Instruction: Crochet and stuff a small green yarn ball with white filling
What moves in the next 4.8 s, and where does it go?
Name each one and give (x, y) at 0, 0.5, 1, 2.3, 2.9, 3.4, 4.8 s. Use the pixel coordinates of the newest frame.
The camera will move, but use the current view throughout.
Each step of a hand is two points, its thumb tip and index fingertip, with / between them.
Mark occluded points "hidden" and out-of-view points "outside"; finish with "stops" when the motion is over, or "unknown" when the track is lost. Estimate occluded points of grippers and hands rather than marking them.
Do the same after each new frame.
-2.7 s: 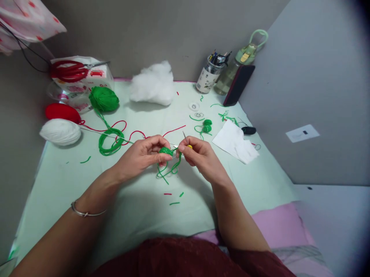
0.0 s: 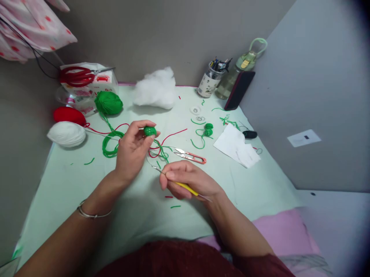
small green crocheted ball: (150, 132) (169, 143) (162, 147) (147, 133) (114, 133) (118, 139) (117, 151)
yellow-handled crochet hook: (185, 187) (186, 154) (183, 155) (206, 131) (197, 131) (194, 145) (238, 127)
left hand: (157, 136)/(157, 128) (173, 149)/(168, 139) (165, 149)/(168, 148) (143, 132)/(157, 126) (119, 133)/(122, 130) (118, 139)/(125, 137) (116, 147)/(127, 148)
right hand: (167, 166)/(165, 179) (170, 150)/(175, 155) (172, 151)/(172, 158) (205, 132)/(204, 133) (180, 136)/(175, 149) (191, 146)/(183, 163) (242, 116)/(241, 122)

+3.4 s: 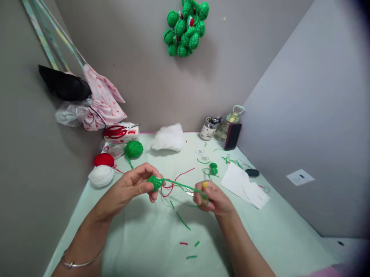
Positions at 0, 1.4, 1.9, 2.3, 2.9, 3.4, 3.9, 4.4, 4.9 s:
small green crocheted ball: (154, 183) (153, 192) (172, 189) (177, 191) (179, 194) (182, 193) (184, 190) (189, 189) (189, 197)
yellow-handled crochet hook: (205, 187) (239, 169) (224, 184) (215, 185) (210, 184) (208, 182) (205, 184) (202, 187) (195, 187)
left hand: (155, 183)/(158, 181) (154, 190)/(158, 190) (170, 183)/(176, 185) (175, 185)/(180, 188) (179, 187)/(184, 190) (181, 189)/(183, 187) (183, 186)/(184, 184) (188, 187)/(181, 182) (186, 186)/(183, 189)
right hand: (203, 188)/(197, 203) (239, 160)/(240, 165) (237, 170)/(215, 178) (224, 177)/(205, 183) (211, 181)/(201, 183) (204, 180)/(198, 175) (199, 182)/(193, 178) (193, 183)/(189, 179) (191, 186)/(186, 184)

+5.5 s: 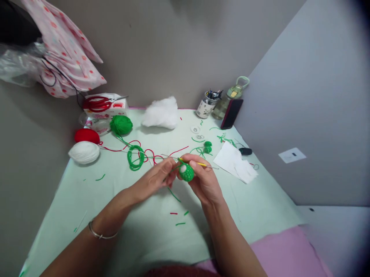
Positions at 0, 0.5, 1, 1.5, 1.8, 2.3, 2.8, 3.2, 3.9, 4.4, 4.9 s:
small green crocheted ball: (187, 172) (184, 168) (167, 175) (174, 172) (175, 174) (183, 166) (186, 171) (182, 170) (178, 173) (176, 175) (174, 175)
yellow-handled crochet hook: (194, 162) (195, 161) (186, 175) (190, 172) (191, 173) (200, 170) (205, 174) (207, 174) (212, 168) (219, 163) (218, 165)
left hand: (170, 159)/(173, 177) (150, 142)/(152, 161) (147, 148)/(150, 166) (133, 141)/(122, 162) (62, 121)/(104, 114) (182, 170)/(179, 147) (190, 177)/(178, 144) (186, 175)/(174, 141) (181, 180)/(182, 143) (176, 181)/(185, 150) (173, 180)/(186, 153)
right hand: (190, 161)/(185, 159) (187, 159)/(184, 157) (170, 178)/(172, 165) (174, 170)/(179, 166) (177, 171)/(181, 167) (188, 163)/(192, 161) (193, 163)/(188, 159) (194, 166)/(191, 161) (198, 165)/(191, 163) (209, 163)/(197, 168) (202, 165)/(193, 169)

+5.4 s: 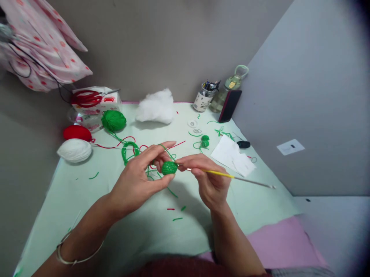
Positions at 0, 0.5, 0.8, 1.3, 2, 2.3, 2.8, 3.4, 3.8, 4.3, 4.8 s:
small green crocheted ball: (169, 168) (176, 161) (176, 168) (169, 169) (177, 167) (180, 169) (179, 169) (173, 166) (170, 167) (172, 167) (174, 167)
yellow-handled crochet hook: (215, 173) (201, 201) (217, 187) (214, 156) (206, 167) (211, 165) (207, 174) (208, 161) (206, 155) (208, 162) (209, 160)
left hand: (169, 172)/(177, 146) (177, 162)/(175, 142) (177, 169)/(182, 148) (172, 176)/(178, 145) (179, 171)/(175, 142) (178, 169)/(184, 148) (181, 167)/(182, 147) (174, 162)/(178, 141) (176, 170)/(180, 146) (167, 156)/(179, 145) (176, 166)/(179, 141)
right hand: (192, 168)/(183, 168) (186, 172)/(176, 168) (193, 173)/(187, 167) (201, 157)/(192, 161) (186, 162)/(178, 160) (191, 162)/(183, 160) (189, 163)/(182, 157) (195, 159)/(189, 156) (198, 155)/(187, 156) (192, 159)/(185, 157) (196, 158)/(187, 157)

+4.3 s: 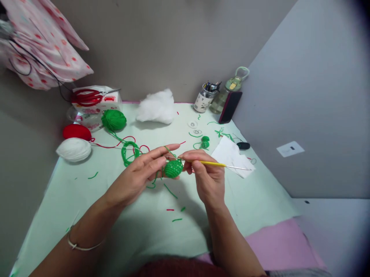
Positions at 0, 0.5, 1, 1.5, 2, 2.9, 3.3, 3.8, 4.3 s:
small green crocheted ball: (173, 168) (174, 168) (173, 169) (173, 172) (171, 175) (171, 162) (173, 162) (173, 171) (166, 173)
yellow-handled crochet hook: (209, 163) (210, 161) (209, 158) (208, 157) (214, 157) (214, 182) (197, 204) (213, 177) (213, 165)
left hand: (168, 156)/(179, 145) (176, 167)/(180, 141) (180, 176)/(176, 139) (180, 178)/(178, 143) (180, 181)/(182, 147) (171, 161)/(172, 139) (177, 164)/(169, 138) (175, 167)/(179, 145) (171, 177)/(177, 145)
right hand: (193, 160)/(186, 158) (197, 159)/(188, 158) (199, 156)/(188, 160) (201, 155)/(190, 161) (203, 160)/(191, 166) (190, 170)/(182, 167) (184, 176)/(172, 171) (191, 170)/(186, 165) (197, 166)/(190, 167)

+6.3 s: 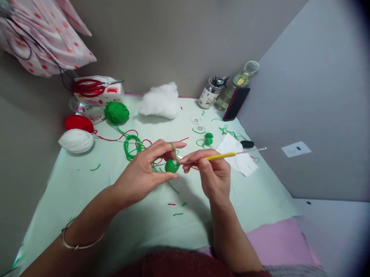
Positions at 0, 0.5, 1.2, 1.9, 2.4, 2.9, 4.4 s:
small green crocheted ball: (172, 166) (173, 164) (178, 159) (183, 158) (180, 163) (172, 161) (176, 164)
yellow-handled crochet hook: (218, 157) (209, 181) (215, 200) (206, 198) (228, 181) (226, 165) (219, 155)
left hand: (179, 173)/(187, 146) (178, 168)/(186, 145) (180, 161)/(179, 140) (185, 160)/(176, 135) (185, 163)/(185, 139) (177, 162)/(179, 138) (181, 166)/(182, 141)
right hand: (200, 159)/(190, 161) (187, 170)/(179, 170) (192, 171)/(183, 168) (190, 167)/(182, 164) (203, 168)/(197, 164) (205, 161)/(198, 160) (204, 155)/(195, 159)

